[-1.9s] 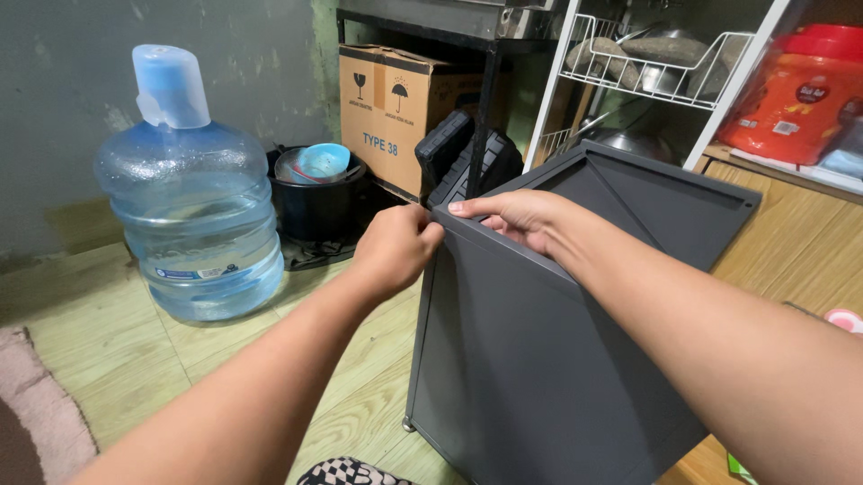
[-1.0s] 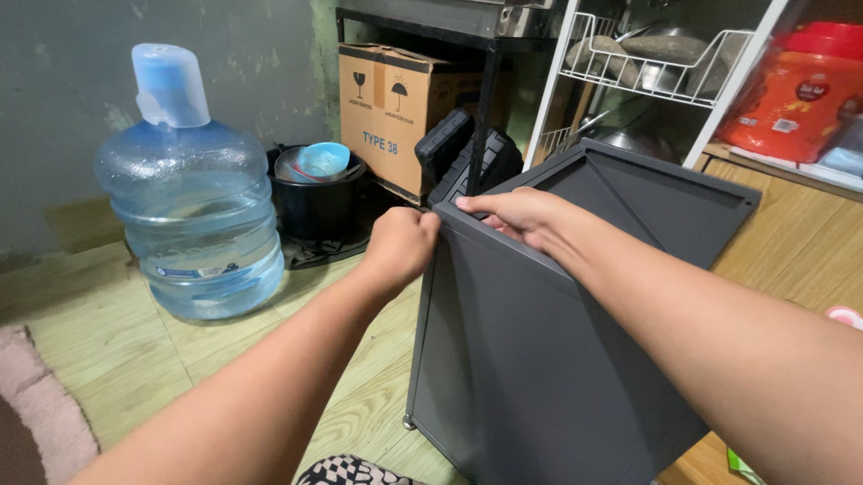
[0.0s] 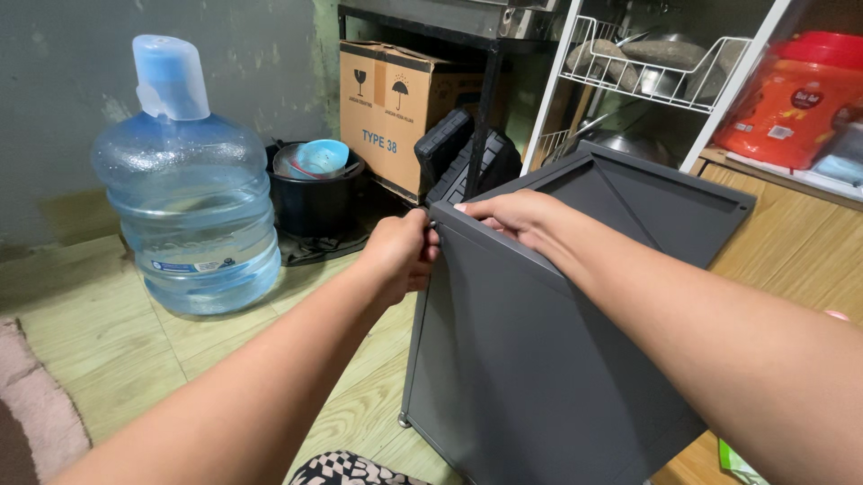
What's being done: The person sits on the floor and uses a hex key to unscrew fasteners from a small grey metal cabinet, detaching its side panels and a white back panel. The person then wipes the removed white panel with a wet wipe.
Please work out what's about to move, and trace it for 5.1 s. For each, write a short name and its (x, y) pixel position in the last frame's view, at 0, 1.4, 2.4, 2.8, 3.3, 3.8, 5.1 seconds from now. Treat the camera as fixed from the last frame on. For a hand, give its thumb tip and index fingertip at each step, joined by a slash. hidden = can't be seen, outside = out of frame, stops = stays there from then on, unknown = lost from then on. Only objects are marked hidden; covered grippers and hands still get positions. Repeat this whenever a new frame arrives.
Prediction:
dark grey tray-like metal panel: (577, 222) (578, 218) (579, 222) (578, 221) (587, 221) (580, 194) (708, 61)
small bunch of silver bolts: hidden hidden hidden (417, 238) (416, 212) (429, 183) (472, 105)
left hand: (429, 219)/(434, 242) (433, 229)/(426, 234) (434, 221)/(433, 243) (404, 248)/(406, 265) (406, 225)/(410, 240) (422, 198)/(424, 219) (544, 133)/(514, 141)
right hand: (465, 209)/(461, 221) (458, 208)/(470, 224) (476, 209)/(476, 219) (475, 209)/(477, 218) (479, 196)/(493, 215) (506, 160)/(508, 178) outside

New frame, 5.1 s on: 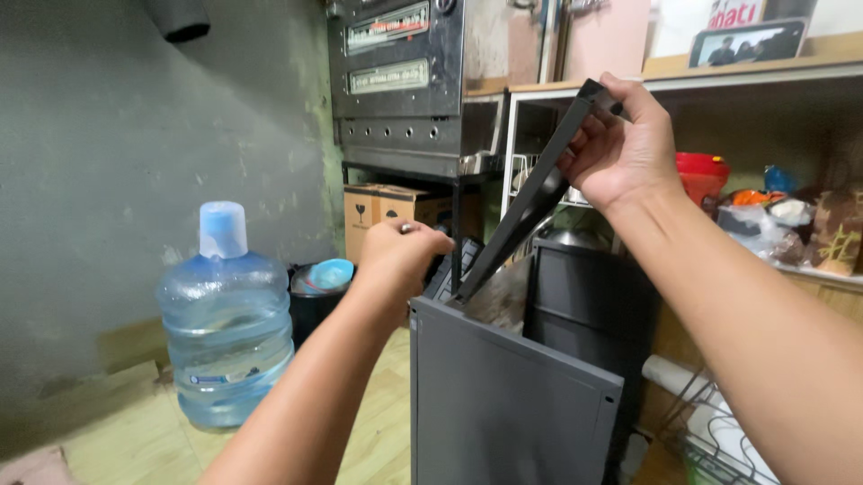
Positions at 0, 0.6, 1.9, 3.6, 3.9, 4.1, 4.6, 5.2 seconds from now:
dark grey tray-like metal panel: (529, 195) (470, 161) (209, 367) hidden hidden (224, 353) stops
left hand: (447, 239)/(432, 245) (423, 248)/(408, 222) (194, 298)/(212, 280) unknown
right hand: (610, 77)/(600, 100) (545, 85)/(515, 100) (344, 343)/(347, 350) (325, 365)/(327, 367) (328, 366)/(329, 367) (330, 362)/(331, 363) (330, 347)/(333, 344) (507, 334)/(495, 335)

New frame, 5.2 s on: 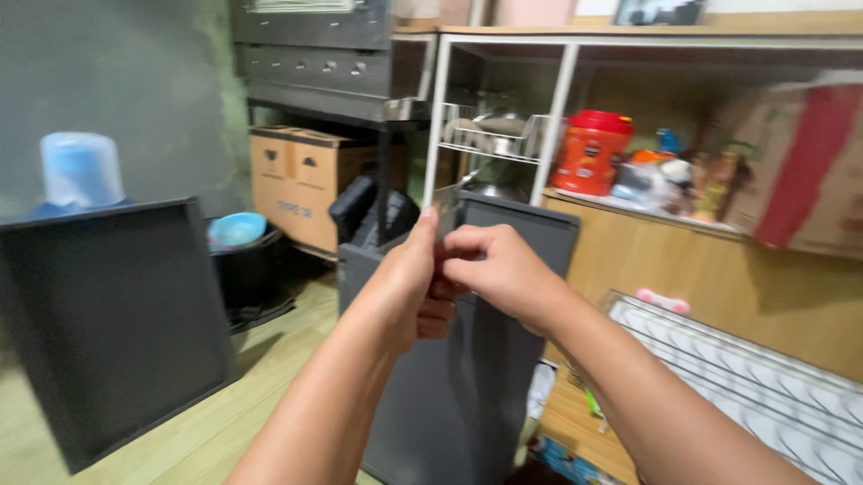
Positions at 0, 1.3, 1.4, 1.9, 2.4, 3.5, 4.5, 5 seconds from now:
small bunch of silver bolts: hidden (602, 432) (602, 432) (608, 436) (607, 434) (624, 445) outside outside
left hand: (425, 212)/(441, 274) (518, 431)/(523, 439) (512, 436)/(518, 441) (507, 450)/(514, 453) (512, 446)/(516, 455) (536, 445)/(540, 454) outside outside
right hand: (445, 269)/(433, 271) (625, 428)/(623, 420) (620, 429)/(618, 423) (624, 436)/(620, 426) (618, 436)/(603, 418) (626, 440)/(621, 432) outside outside

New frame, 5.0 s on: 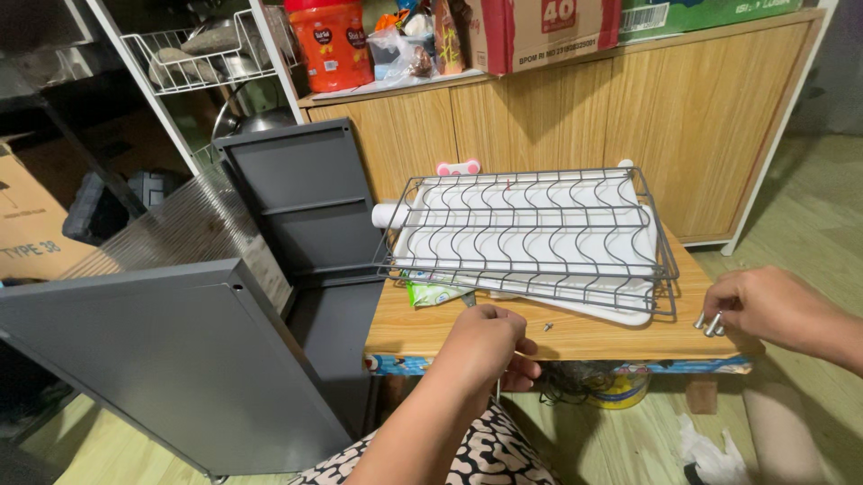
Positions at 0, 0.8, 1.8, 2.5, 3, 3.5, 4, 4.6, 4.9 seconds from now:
grey metal cabinet frame: (222, 330) (222, 330) (222, 330) (202, 329) (219, 321) (219, 331) (199, 344) (193, 356) (184, 362)
silver hex key: (498, 388) (494, 394) (369, 263) (472, 300) (446, 320) stops
small bunch of silver bolts: (709, 323) (706, 325) (670, 339) hidden hidden hidden hidden hidden hidden
left hand: (518, 327)/(524, 326) (510, 331)/(515, 331) (341, 249)/(351, 222) (261, 294)/(214, 247) (281, 295)/(222, 261) (201, 313)/(144, 280) (69, 351)/(7, 316) outside outside
right hand: (720, 318)/(713, 311) (723, 324)/(707, 313) (377, 288)/(372, 305) (485, 305)/(485, 306) (455, 315)/(456, 314) (403, 346)/(404, 345) (365, 357)/(367, 357) (353, 282)/(354, 285) (346, 250)/(348, 243)

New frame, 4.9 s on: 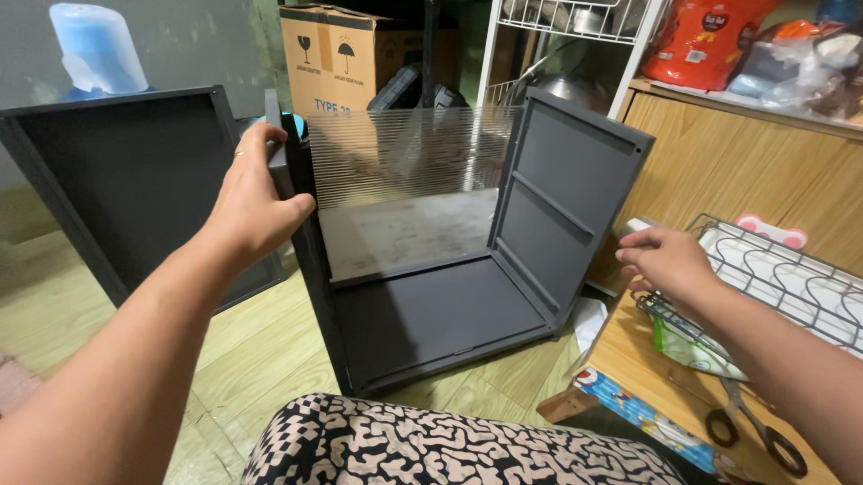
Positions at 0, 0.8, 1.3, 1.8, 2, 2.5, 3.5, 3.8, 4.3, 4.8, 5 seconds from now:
grey metal cabinet frame: (438, 269) (422, 276) (428, 272) (421, 290) stops
clear ribbed plastic panel: (409, 156) (409, 156) (409, 156) (409, 156) (425, 157) (417, 168) (407, 118) (408, 110) (399, 96) (396, 75) (413, 23)
left hand: (302, 199)/(276, 136) (259, 199)/(232, 137) (257, 139)/(247, 107) (370, 144)/(373, 135) (381, 139)/(384, 128) (379, 141)/(385, 137) (376, 82)/(383, 72) (375, 64)/(383, 57) (365, 47)/(378, 38) (367, 19)/(381, 10) outside
right hand: (623, 254)/(622, 247) (559, 272)/(559, 257) (556, 277)/(553, 264) (546, 243)/(545, 226) (544, 243)/(545, 220) (544, 276)/(548, 247) (551, 252)/(551, 229) (554, 240)/(554, 218) (564, 206)/(566, 181) (554, 191)/(556, 166) (552, 192)/(553, 169)

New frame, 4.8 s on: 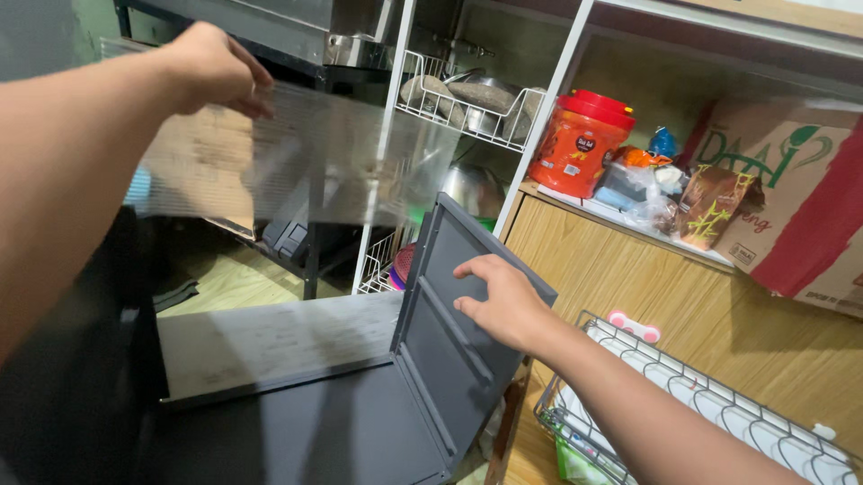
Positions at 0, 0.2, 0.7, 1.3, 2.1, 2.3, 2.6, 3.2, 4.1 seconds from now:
clear ribbed plastic panel: (286, 148) (309, 97) (380, 110) (599, 256) (694, 418) (688, 416) (660, 401) stops
white marbled panel: (280, 346) (280, 346) (280, 346) (280, 346) (280, 346) (280, 346) (280, 346) (280, 346) (299, 299)
left hand: (247, 94)/(267, 84) (248, 41)/(257, 33) (274, 59)/(270, 65) (607, 261)/(595, 238) (580, 410)/(580, 383) (568, 420)/(564, 403) (493, 405)/(493, 402) (282, 352)/(286, 349) (264, 286)/(277, 282)
right hand: (459, 306)/(460, 276) (457, 307)/(457, 279) (545, 229)/(493, 240) outside/(817, 398) outside outside (745, 459)/(736, 443) (443, 390)/(436, 377) (420, 384)/(415, 379)

